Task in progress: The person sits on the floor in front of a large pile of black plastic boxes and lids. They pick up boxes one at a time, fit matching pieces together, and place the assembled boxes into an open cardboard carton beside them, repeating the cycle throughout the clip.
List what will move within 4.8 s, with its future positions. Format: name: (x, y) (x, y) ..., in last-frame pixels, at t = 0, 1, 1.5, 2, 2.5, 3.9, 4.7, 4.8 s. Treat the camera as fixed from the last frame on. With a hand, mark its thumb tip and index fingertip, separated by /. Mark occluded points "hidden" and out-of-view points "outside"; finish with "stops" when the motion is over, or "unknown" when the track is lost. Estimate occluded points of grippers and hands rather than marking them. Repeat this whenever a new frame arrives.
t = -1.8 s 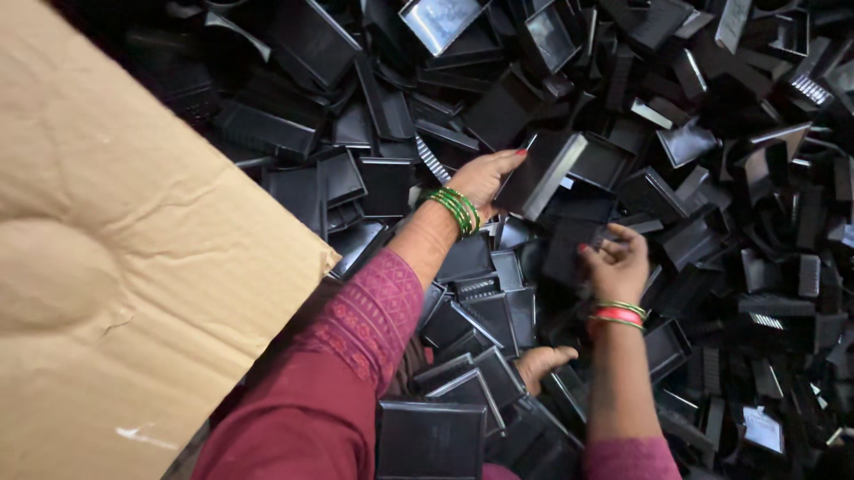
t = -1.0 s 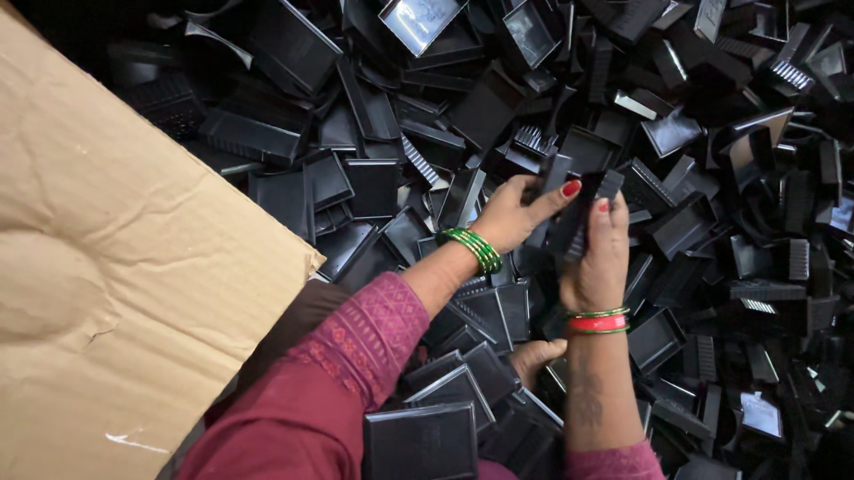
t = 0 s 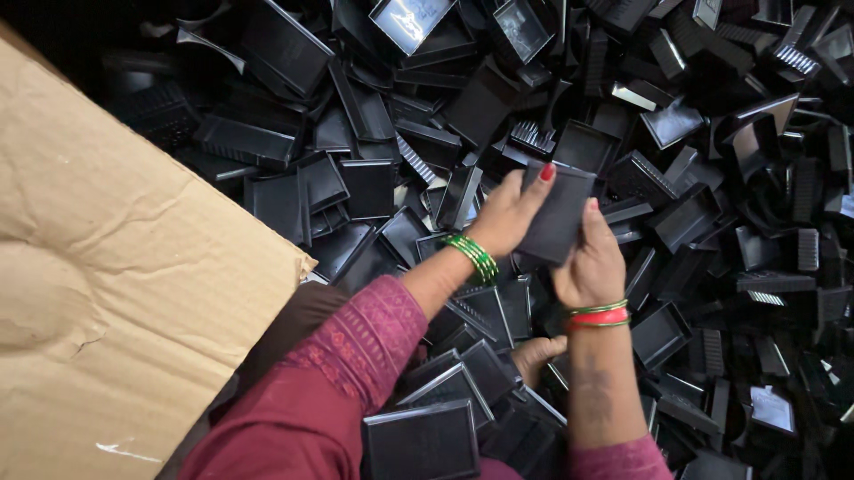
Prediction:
black plastic box lid: (459, 197) (468, 185) (470, 186) (551, 188) (575, 213) hidden hidden hidden
black ribbed box base: (640, 181) (640, 181) (641, 177) (649, 194) (596, 229) hidden hidden hidden
black plastic box lid: hidden hidden hidden (453, 205) (453, 205) hidden (502, 185) (516, 178)
black ribbed box base: hidden hidden hidden hidden hidden (636, 277) (606, 241) (618, 234)
left hand: (556, 170)/(543, 181) (490, 203)/(460, 197) (503, 192)/(453, 173) (581, 180)/(546, 164) (590, 193)/(581, 187) (466, 188)/(462, 178) (509, 197)/(499, 191) (525, 186)/(510, 184)
right hand: (591, 201)/(562, 187) (709, 464)/(703, 415) (614, 178)/(656, 137) (670, 188)/(674, 170) (618, 203)/(609, 171) (695, 437)/(687, 378) (599, 260)/(613, 232) (612, 243)/(627, 228)

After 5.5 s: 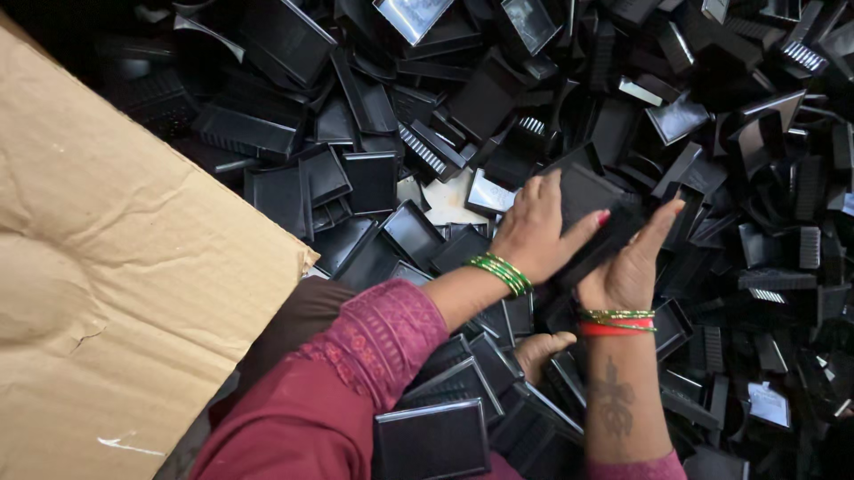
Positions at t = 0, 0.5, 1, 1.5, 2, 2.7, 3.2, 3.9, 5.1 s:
black ribbed box base: (611, 243) (608, 231) (597, 225) (594, 216) (655, 400) hidden hidden hidden hidden
black plastic box lid: hidden hidden hidden hidden hidden (485, 172) (508, 186) (495, 176) (538, 171)
black plastic box half: hidden (570, 171) (570, 171) (570, 171) (570, 171) (564, 179) (617, 162) (617, 172) (617, 172)
black ribbed box base: hidden hidden hidden hidden hidden hidden (523, 267) (514, 265) (551, 186)
left hand: (602, 216)/(555, 163) (603, 209)/(603, 186) (593, 213)/(582, 179) (603, 232)/(574, 199) (512, 215)/(496, 196) (521, 173)/(492, 150) (511, 101)/(544, 152) (503, 88)/(512, 141) (520, 122)/(543, 126)
right hand: (669, 202)/(612, 197) (644, 204)/(631, 195) (619, 199)/(613, 172) (636, 214)/(616, 198) (644, 345)/(636, 337) (576, 193)/(574, 149) (617, 166)/(637, 174) (521, 256)/(517, 245) (541, 188)/(565, 154)

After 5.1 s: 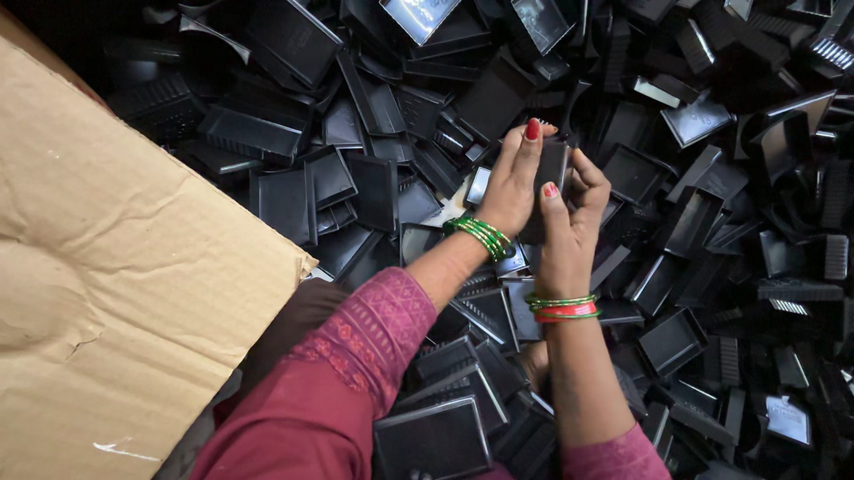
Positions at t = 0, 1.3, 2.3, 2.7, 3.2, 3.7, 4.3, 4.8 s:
black plastic box lid: (547, 173) (690, 450) hidden hidden hidden hidden hidden hidden
black plastic box lid: hidden (506, 241) (515, 123) (555, 184) (583, 203) (574, 209) hidden hidden
black ribbed box base: (584, 202) (584, 202) (580, 210) (582, 198) (612, 223) (590, 210) (635, 358) hidden
left hand: (529, 123)/(554, 127) (537, 259)/(505, 221) (520, 98)/(541, 117) (573, 202)/(580, 188) (594, 225)/(612, 174) (570, 168)/(570, 182) (611, 270)/(570, 270) (509, 223)/(513, 161)
right hand: (550, 192)/(576, 156) (691, 388)/(694, 367) (573, 225)/(603, 195) (612, 187)/(621, 155) (669, 180)/(642, 148) (624, 177)/(597, 145) (639, 394)/(625, 341) (564, 240)/(568, 200)

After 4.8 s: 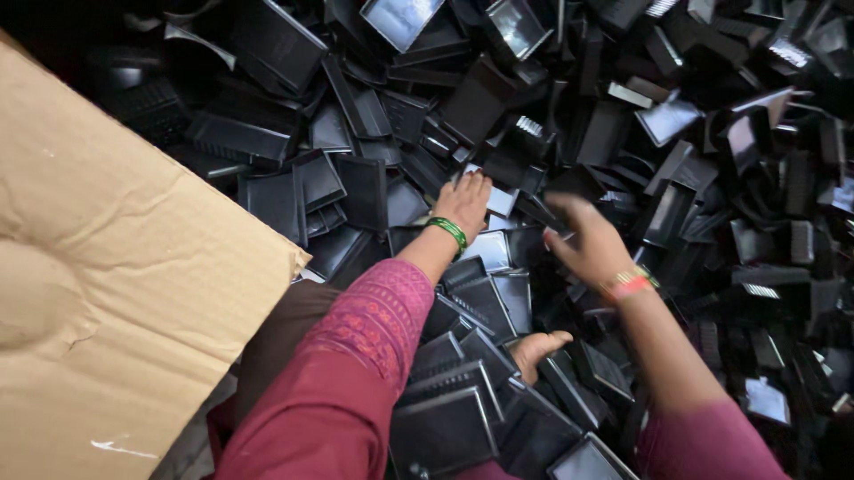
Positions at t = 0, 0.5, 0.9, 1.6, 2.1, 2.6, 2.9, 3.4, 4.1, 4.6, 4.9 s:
black plastic box lid: (491, 195) (493, 199) (510, 174) (544, 179) (546, 175) (545, 170) (544, 166) (539, 185) (523, 184) (544, 444) (501, 431)
black ribbed box base: (574, 187) (542, 183) (607, 192) (565, 196) (566, 186) (567, 179) (562, 182) (552, 187) hidden hidden hidden
left hand: (495, 221)/(497, 160) (492, 192)/(501, 163) (544, 182)/(508, 141) (553, 166)/(566, 172) (561, 175)/(537, 151) (564, 176)/(545, 145) (556, 169)/(551, 163) (546, 160)/(549, 190) (543, 149)/(503, 167) (413, 131)/(351, 68) (378, 115)/(320, 81)
right hand: (549, 235)/(552, 196) (567, 179)/(565, 177) (679, 177)/(652, 177) (586, 171)/(564, 164) (590, 165)/(579, 140) (595, 164)/(581, 130) (586, 159)/(574, 130) (575, 164)/(560, 153) (536, 198)/(541, 173) outside/(542, 413) (508, 230)/(499, 206)

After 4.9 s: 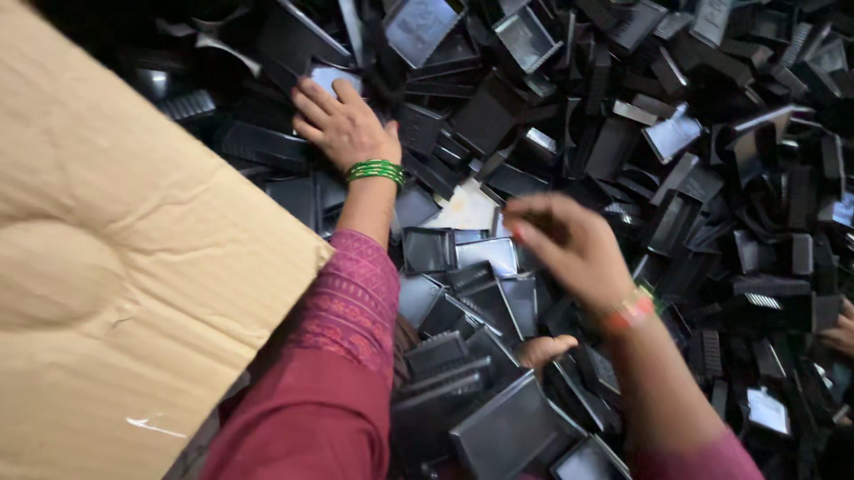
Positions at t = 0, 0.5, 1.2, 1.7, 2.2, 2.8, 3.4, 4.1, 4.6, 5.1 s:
black plastic box lid: (334, 85) (351, 89) (478, 84) (528, 165) (511, 173) hidden hidden hidden hidden hidden
black ribbed box base: hidden (420, 130) (608, 144) (563, 184) (525, 172) (515, 189) (633, 320) hidden hidden hidden
stack of assembled black boxes: (434, 413) (434, 413) (434, 413) (434, 413) (434, 413) (434, 413) (434, 413) (463, 468) (458, 457) (431, 442)
bunch of assembled black boxes: hidden hidden hidden hidden hidden hidden outside outside outside (578, 437)
left hand: (392, 121)/(338, 87) (330, 77)/(327, 77) (505, 121)/(456, 47) (548, 183)/(525, 124) (510, 105)/(493, 126) (526, 121)/(500, 150) (548, 263)/(541, 217) (450, 451)/(456, 320) (440, 439)/(478, 356) (403, 409)/(378, 291)
right hand: (518, 233)/(510, 210) (422, 160)/(413, 113) (640, 181)/(646, 156) (560, 207)/(572, 176) (518, 199)/(546, 167) (531, 200)/(526, 182) (670, 352)/(659, 315) (558, 477)/(565, 436) outside/(545, 396) (567, 450)/(567, 370)

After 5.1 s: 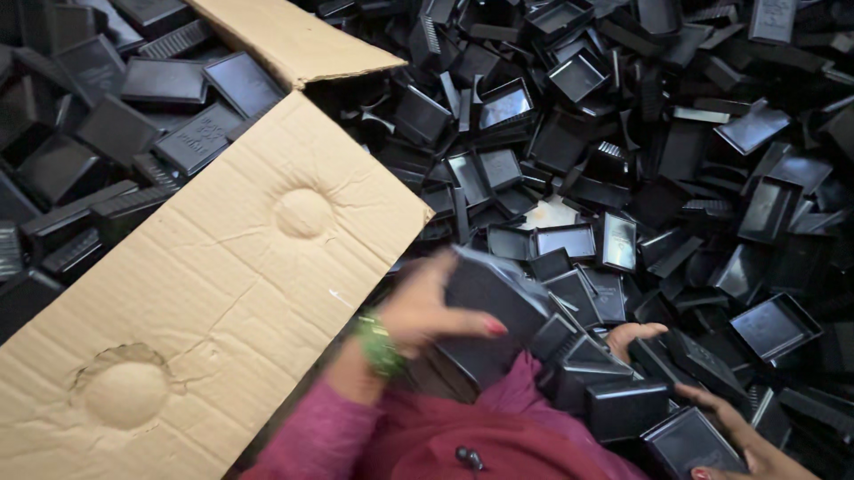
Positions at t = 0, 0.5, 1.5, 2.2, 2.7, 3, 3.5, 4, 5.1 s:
bunch of assembled black boxes: (691, 447) (687, 457) (665, 461) (696, 451) (686, 347) (602, 316) (604, 308) (610, 309) (622, 304)
right hand: (683, 466)/(679, 383) (664, 453)/(666, 394) (648, 461)/(636, 387) (698, 438)/(688, 397) (689, 346)/(680, 319) (624, 341)/(634, 301) (609, 336)/(627, 296) (609, 347)/(614, 299) (605, 348)/(601, 314)

